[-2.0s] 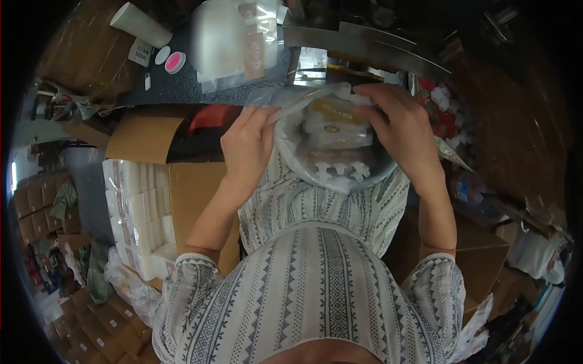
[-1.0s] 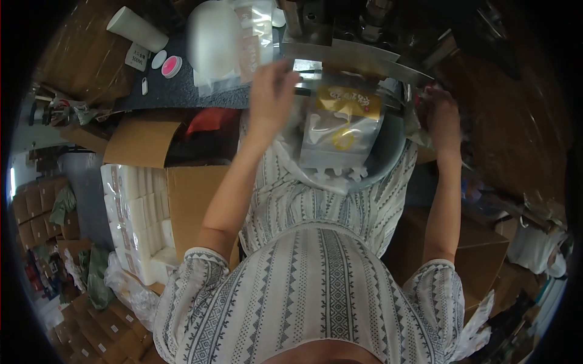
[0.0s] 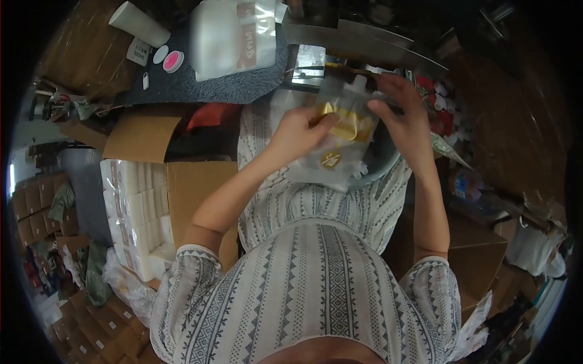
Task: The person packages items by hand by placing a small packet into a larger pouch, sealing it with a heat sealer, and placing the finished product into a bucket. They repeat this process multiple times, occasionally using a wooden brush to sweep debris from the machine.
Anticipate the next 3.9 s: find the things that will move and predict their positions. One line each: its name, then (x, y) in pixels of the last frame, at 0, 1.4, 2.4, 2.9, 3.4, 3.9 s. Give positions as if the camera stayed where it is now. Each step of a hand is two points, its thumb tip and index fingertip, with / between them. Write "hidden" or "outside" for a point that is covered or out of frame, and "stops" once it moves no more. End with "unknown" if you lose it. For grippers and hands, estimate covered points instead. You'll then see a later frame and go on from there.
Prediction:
clear pouch with yellow label: (235, 40) (334, 137) (345, 116) (342, 109) (326, 155) (234, 116)
white plastic spout: hidden (357, 120) (352, 74) (354, 74) (341, 122) hidden
left hand: (334, 122)/(332, 125) (329, 140)/(331, 133) (342, 92)/(341, 94) (337, 100)/(337, 104) (319, 149)/(322, 151) (209, 100)/(213, 96)
right hand: (369, 104)/(379, 83) (361, 125)/(352, 110) (423, 87)/(433, 78) (426, 88)/(433, 79) (344, 122)/(344, 109) (325, 155)/(324, 147)

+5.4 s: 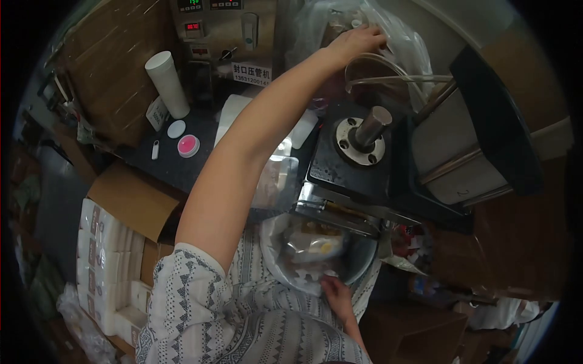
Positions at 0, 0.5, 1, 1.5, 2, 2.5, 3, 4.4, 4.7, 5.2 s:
wooden brush: hidden hidden hidden hidden hidden hidden hidden (333, 278) (352, 235) (347, 223)
crinkled clear pouch: hidden (250, 90) (315, 247) (318, 243) stops
clear pouch with yellow label: (273, 180) (273, 180) (273, 180) (255, 165) (256, 186) (298, 239) (330, 263) hidden hidden hidden
white plastic spout: hidden hidden hidden hidden hidden (370, 251) (349, 218) hidden hidden hidden
left hand: (378, 52)/(382, 41) (246, 105)/(244, 100) (307, 280)/(316, 266) (269, 174)/(261, 149) (268, 218)/(264, 196) (280, 245)/(280, 241) (330, 248)/(326, 251) (307, 274)/(313, 259) (302, 276)/(307, 267) (307, 280)/(312, 274)
right hand: (323, 284)/(324, 278) (321, 279)/(322, 273) (314, 276)/(316, 268) (306, 270)/(305, 260) (408, 248)/(412, 248) (370, 256)/(372, 247) (372, 239)/(378, 222) (357, 304)/(350, 282) (354, 259)/(359, 240) (341, 228)/(351, 204)

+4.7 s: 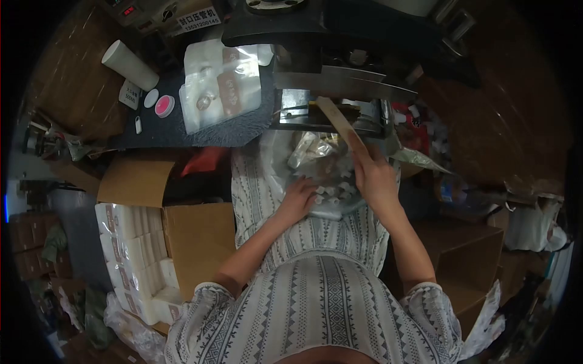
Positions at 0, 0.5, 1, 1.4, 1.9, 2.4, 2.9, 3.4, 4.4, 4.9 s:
wooden brush: (345, 130) (336, 118) (315, 134) (359, 120) (353, 123) (337, 133) (321, 134) (336, 140) (348, 117) (349, 141)
left hand: (314, 198)/(317, 187) (320, 201)/(323, 193) (327, 206)/(328, 202) (316, 198)/(316, 195) (308, 206)/(322, 192) (317, 209)/(325, 201) (315, 211)/(323, 205) (315, 209)/(322, 202) (313, 207)/(320, 200) (311, 206)/(316, 200)
right hand: (357, 159)/(354, 132) (332, 126)/(332, 95) (322, 158)/(332, 137) (346, 127)/(346, 131) (334, 138)/(333, 146) (331, 152)/(326, 154) (313, 154)/(308, 157) (345, 162)/(335, 164) (349, 129)/(353, 110) (353, 171)/(356, 155)

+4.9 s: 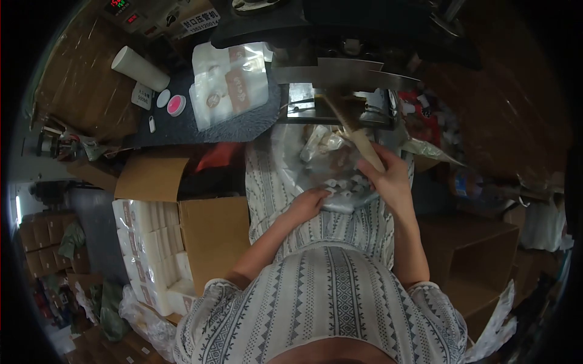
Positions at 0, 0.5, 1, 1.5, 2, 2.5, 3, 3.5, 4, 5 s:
wooden brush: (355, 133) (343, 122) (347, 119) hidden hidden hidden hidden hidden hidden hidden
clear pouch with yellow label: (230, 93) (230, 93) (230, 93) (230, 93) (230, 93) (230, 93) (235, 98) (256, 132) (300, 152) (338, 144)
clear pouch with yellow label: hidden hidden hidden hidden hidden hidden hidden (232, 86) (232, 86) (252, 130)
left hand: (323, 199)/(328, 193) (320, 201)/(326, 194) (323, 200)/(329, 194) (326, 196)/(330, 190) (316, 197)/(322, 191) (305, 186)/(314, 177) (267, 131)/(250, 108) (256, 144)/(256, 142) (307, 162)/(308, 157) (252, 143)/(252, 141)
right hand: (360, 163)/(364, 147) (326, 133)/(331, 135) (336, 130)/(336, 130) (536, 208)/(520, 145) unknown

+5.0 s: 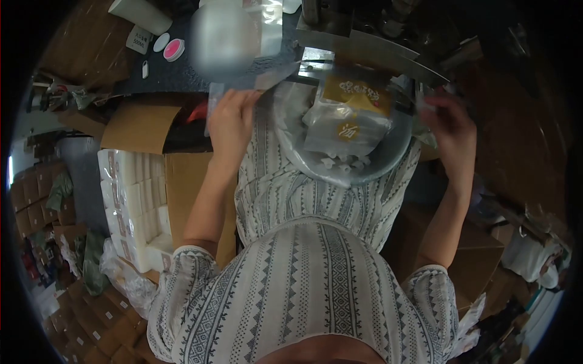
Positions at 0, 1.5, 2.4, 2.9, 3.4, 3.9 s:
clear pouch with yellow label: (255, 84) (348, 116) hidden hidden hidden hidden
clear pouch with yellow label: (239, 32) (252, 80) (351, 116) (351, 117) (351, 117) hidden
clear pouch with yellow label: hidden (240, 32) (240, 32) (242, 40) (257, 75) (340, 123)
white plastic spout: hidden hidden hidden hidden (444, 93) (368, 96)
left hand: (253, 98)/(253, 96) (254, 96)/(252, 89) (339, 82)/(341, 91) (271, 34)/(249, 15) (253, 94)/(250, 84) (330, 128)/(326, 125)
right hand: (427, 113)/(429, 97) (446, 116)/(449, 104) (448, 101)/(461, 89) (442, 112)/(440, 99) (442, 108)/(446, 101) (368, 115)/(366, 92)

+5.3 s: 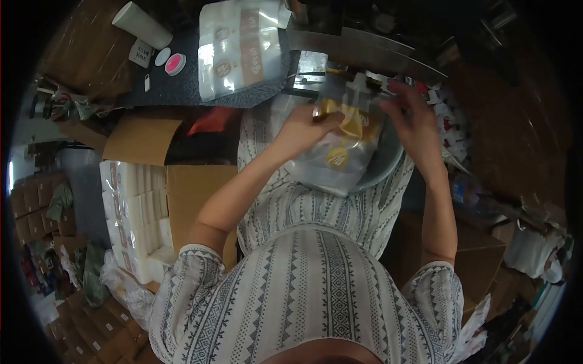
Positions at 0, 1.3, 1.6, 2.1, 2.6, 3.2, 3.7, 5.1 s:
clear pouch with yellow label: (339, 136) hidden (347, 127) (347, 127) (347, 127) hidden hidden hidden
clear pouch with yellow label: (240, 59) (340, 132) (320, 113) (296, 128) (319, 127) (344, 127) (343, 120) hidden
clear pouch with yellow label: hidden (241, 58) (241, 58) (241, 58) (241, 58) (241, 58) (238, 87) (345, 124)
clear pouch with yellow label: hidden hidden hidden hidden hidden hidden (240, 48) (247, 89)
left hand: (340, 122)/(335, 126) (325, 137)/(325, 133) (314, 121)/(306, 119) (283, 134)/(279, 133) (302, 133)/(300, 131) (341, 95)/(340, 108) (249, 106)/(244, 97) (248, 111)/(250, 103)
right hand: (386, 103)/(390, 84) (363, 113)/(362, 99) (403, 115)/(402, 107) (333, 155)/(340, 149) (366, 133)/(363, 117) (408, 121)/(409, 102) (430, 119)/(430, 106) (425, 116)/(428, 102)

